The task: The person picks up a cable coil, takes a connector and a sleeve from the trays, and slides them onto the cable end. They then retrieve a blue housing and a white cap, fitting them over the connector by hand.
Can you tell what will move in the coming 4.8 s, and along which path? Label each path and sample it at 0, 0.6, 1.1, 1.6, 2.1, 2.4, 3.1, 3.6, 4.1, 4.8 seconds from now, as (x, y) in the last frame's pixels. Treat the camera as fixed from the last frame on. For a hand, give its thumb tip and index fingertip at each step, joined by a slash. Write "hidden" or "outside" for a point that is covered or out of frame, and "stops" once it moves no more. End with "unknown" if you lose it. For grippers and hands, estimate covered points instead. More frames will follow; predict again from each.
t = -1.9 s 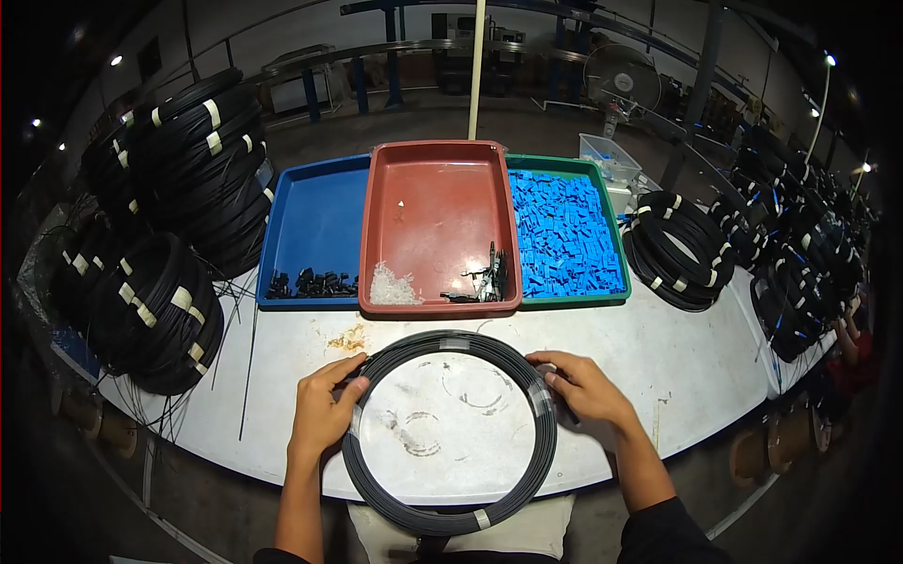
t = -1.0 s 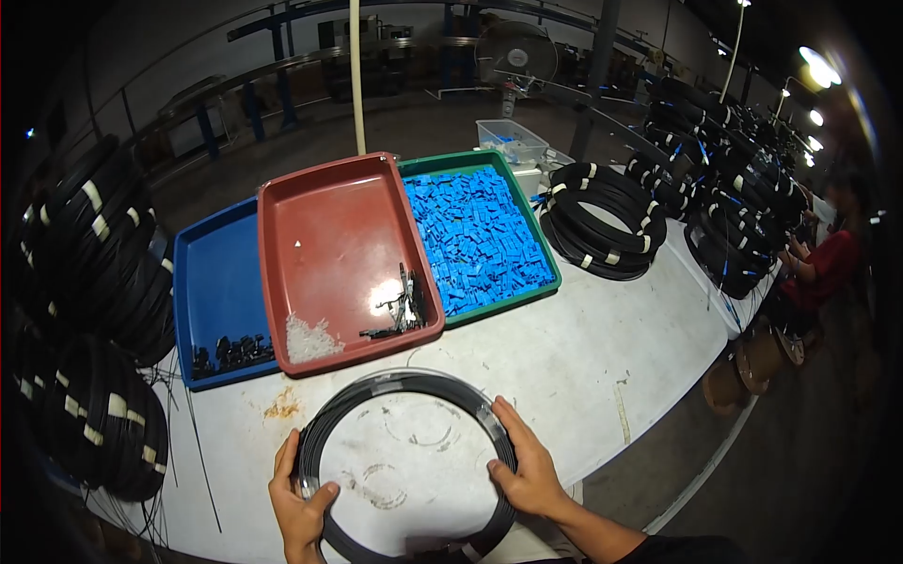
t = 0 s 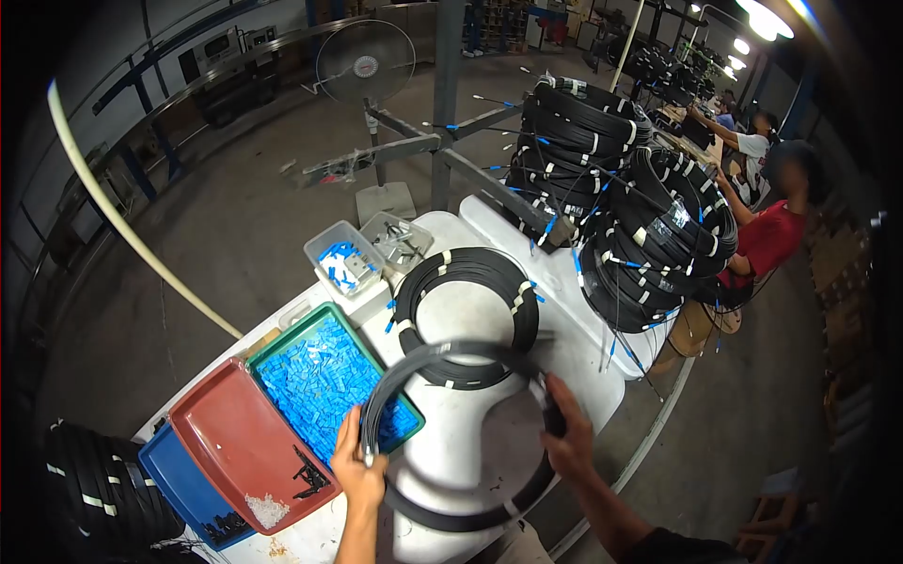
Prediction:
black cable coil with clear tape: (463, 434) (470, 311) (469, 308) (469, 307) (469, 307) (470, 307) (469, 304) (460, 317) stops
left hand: (379, 460)/(355, 407) (406, 321)/(393, 274) (406, 319)/(393, 273) (413, 316)/(385, 279) (410, 318)/(394, 280) (413, 317)/(395, 283) (412, 311)/(394, 284) (395, 377)/(371, 357) outside unknown
right hand: (544, 438)/(551, 376) (534, 306)/(535, 268) (530, 305)/(531, 266) (524, 317)/(535, 276) (526, 320)/(535, 278) (527, 317)/(534, 278) (527, 315)/(534, 278) (561, 331)/(566, 320) outside (68, 463)/(61, 425)

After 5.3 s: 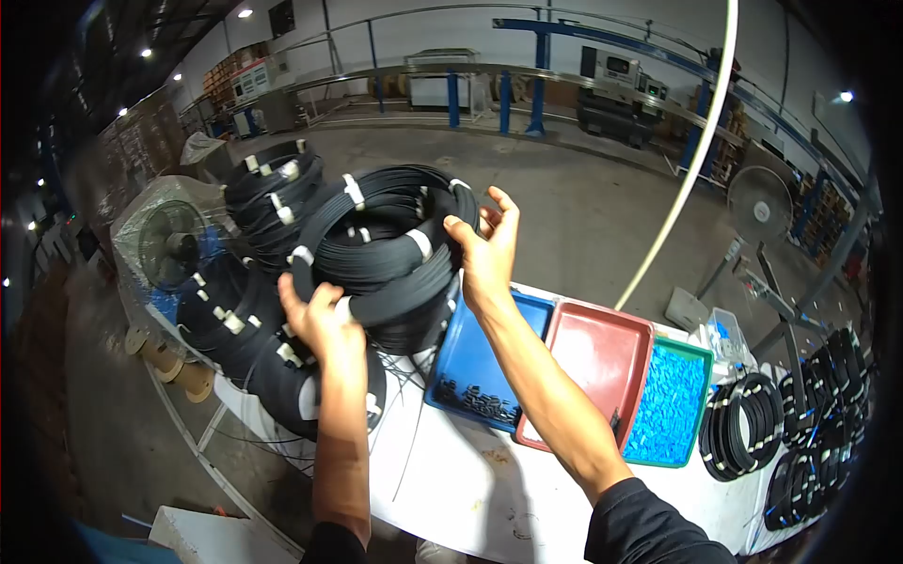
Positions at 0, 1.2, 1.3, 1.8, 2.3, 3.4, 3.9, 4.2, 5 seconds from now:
black cable coil with cream tape: (384, 243) (532, 542) (529, 540) (533, 529) stops
left hand: (333, 285)/(286, 272) (475, 548)/(483, 505) (476, 538)/(488, 498) (491, 508)/(516, 481) (495, 506)/(514, 483) (495, 504)/(493, 483) (497, 501)/(499, 479) (499, 500)/(504, 481) (498, 470)/(504, 461)
right hand: (445, 224)/(488, 192) (583, 543)/(597, 518) (582, 544)/(597, 520) (593, 489)/(599, 482) (582, 466)/(587, 464) (605, 408)/(604, 407) (613, 407)/(610, 407) (548, 419)/(550, 420) (532, 448)/(532, 444)

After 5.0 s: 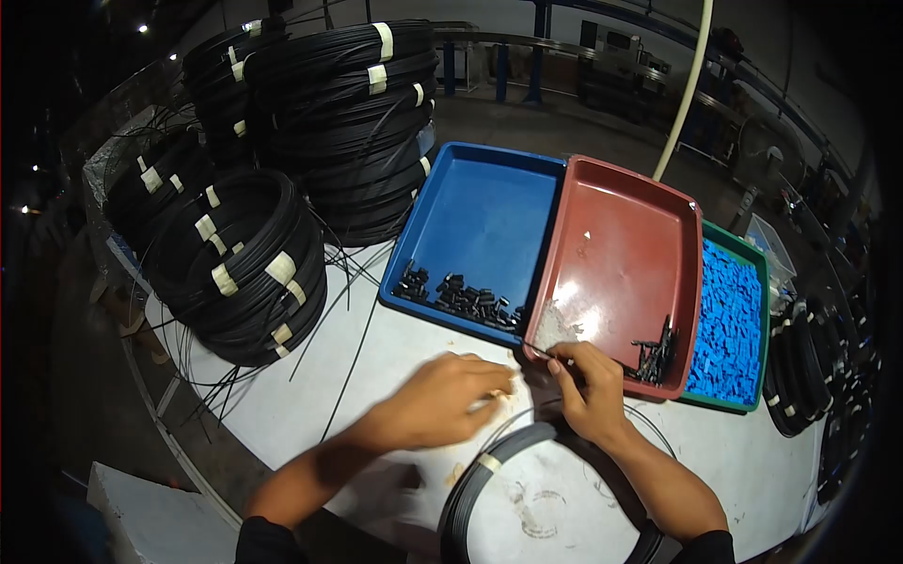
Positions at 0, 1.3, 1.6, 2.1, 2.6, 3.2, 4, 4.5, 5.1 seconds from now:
black cable coil with cream tape: (553, 515) (550, 499) (551, 500) (562, 520) (572, 531) (586, 527) stops
small black sleeve: hidden hidden (439, 280) (473, 262) (612, 353) (620, 407) (627, 414) (628, 420) (629, 423)
left hand: (495, 402)/(505, 387) (433, 286)/(439, 272) (436, 290)/(435, 279) (475, 259)/(481, 248) (606, 356)/(608, 342) (610, 410)/(619, 400) (617, 418)/(623, 406) (617, 428)/(626, 414) (624, 426)/(630, 415)
right hand: (555, 363)/(555, 355) (539, 380)/(540, 371) (536, 385)/(537, 376) (544, 413)/(535, 396) (649, 405)/(649, 396) (655, 423)/(657, 422) (654, 429)/(656, 427) (649, 431)/(654, 429) (646, 432)/(650, 431)

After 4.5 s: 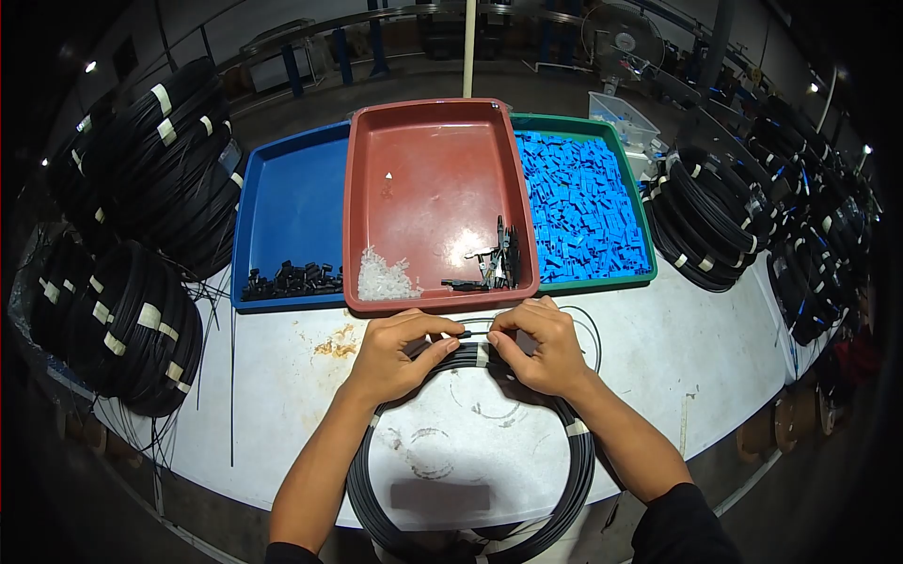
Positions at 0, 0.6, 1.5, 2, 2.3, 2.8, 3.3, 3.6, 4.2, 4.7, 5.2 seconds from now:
black cable coil with cream tape: (471, 455) (471, 455) (440, 459) (418, 441) (414, 435) (419, 437) (464, 457) (478, 461) (486, 450) stops
small black sleeve: hidden hidden hidden hidden hidden (306, 264) (397, 279) (468, 288) (476, 317) (477, 321) (488, 332)
left hand: (453, 345)/(456, 329) (454, 341)/(454, 328) (237, 279)/(242, 267) (289, 278)/(290, 265) (277, 258)/(284, 247) (303, 271)/(304, 261) (394, 293)/(388, 281) (462, 296)/(458, 284) (468, 320)/(466, 310) (471, 327)/(469, 315) (482, 341)/(480, 327)
right hand: (493, 338)/(499, 334) (490, 340)/(494, 337) (382, 323)/(384, 317) (382, 342)/(380, 335) (380, 340)/(380, 333) (378, 348)/(378, 342) (464, 308)/(467, 310) (517, 296)/(519, 299) (514, 319)/(519, 320) (513, 324)/(517, 325) (506, 333)/(511, 330)

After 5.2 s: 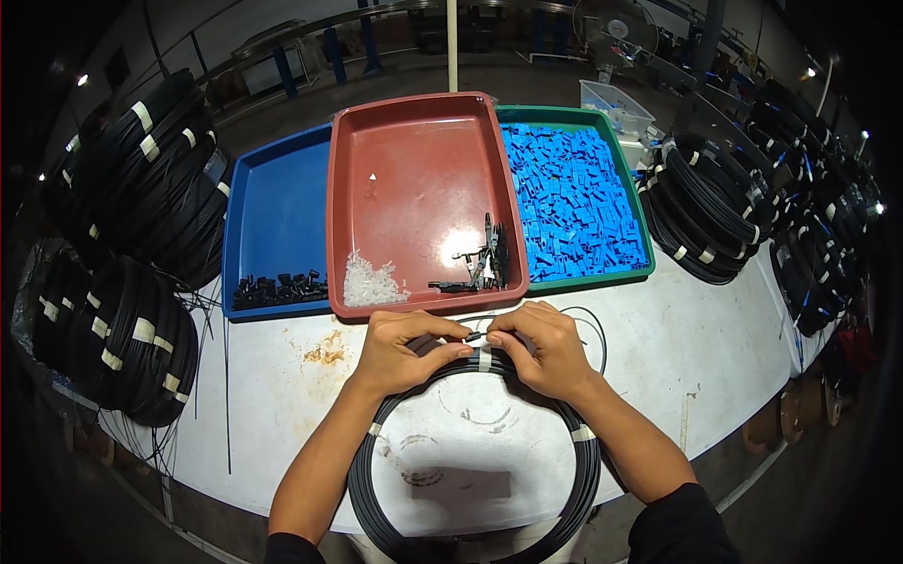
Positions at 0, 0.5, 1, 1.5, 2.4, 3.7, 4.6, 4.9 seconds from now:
black cable coil with cream tape: (474, 460) (473, 458) (473, 460) (478, 462) (473, 435) (472, 471) stops
black connector body: hidden hidden hidden hidden (477, 251) (449, 339) (466, 345) (468, 348)
left hand: (467, 347)/(464, 332) (467, 345)/(466, 335) (464, 354)/(464, 346) (429, 282)/(434, 270) (472, 264)/(477, 244) (452, 349)/(447, 313) (453, 355)/(460, 343) (452, 357)/(461, 349)
right hand: (491, 338)/(497, 335) (481, 351)/(481, 334) (482, 358)/(478, 345) (486, 349)/(484, 339) (500, 316)/(500, 307) (489, 358)/(484, 345) (491, 349)/(486, 341) (492, 348)/(487, 340)

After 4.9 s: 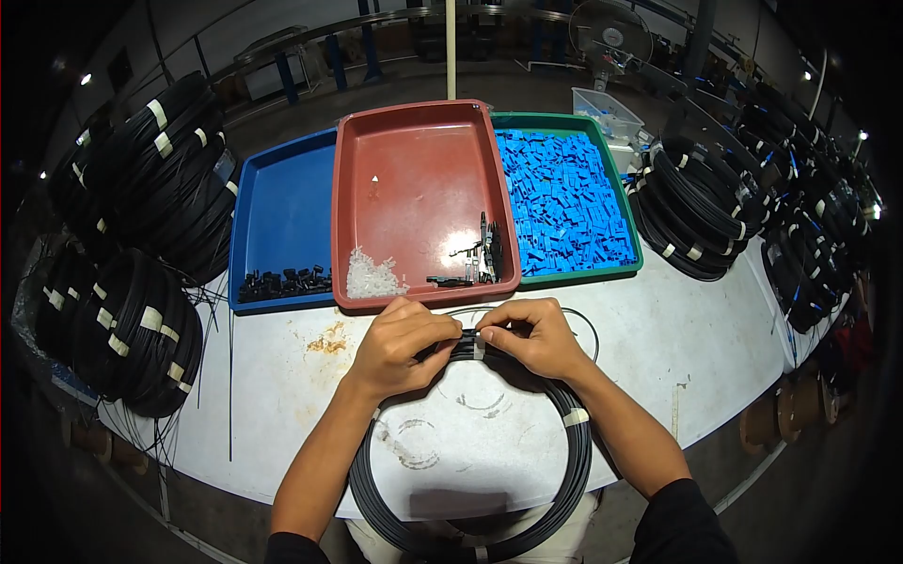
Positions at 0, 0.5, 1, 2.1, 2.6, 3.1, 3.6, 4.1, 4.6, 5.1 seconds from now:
left hand: (448, 342)/(456, 333) (453, 345)/(457, 336) (451, 342)/(454, 330) (452, 344)/(456, 337) (456, 339)/(451, 322) (461, 341)/(441, 338) (461, 338)/(446, 333) (472, 343)/(460, 329) (461, 343)/(458, 335) (462, 342)/(463, 332)

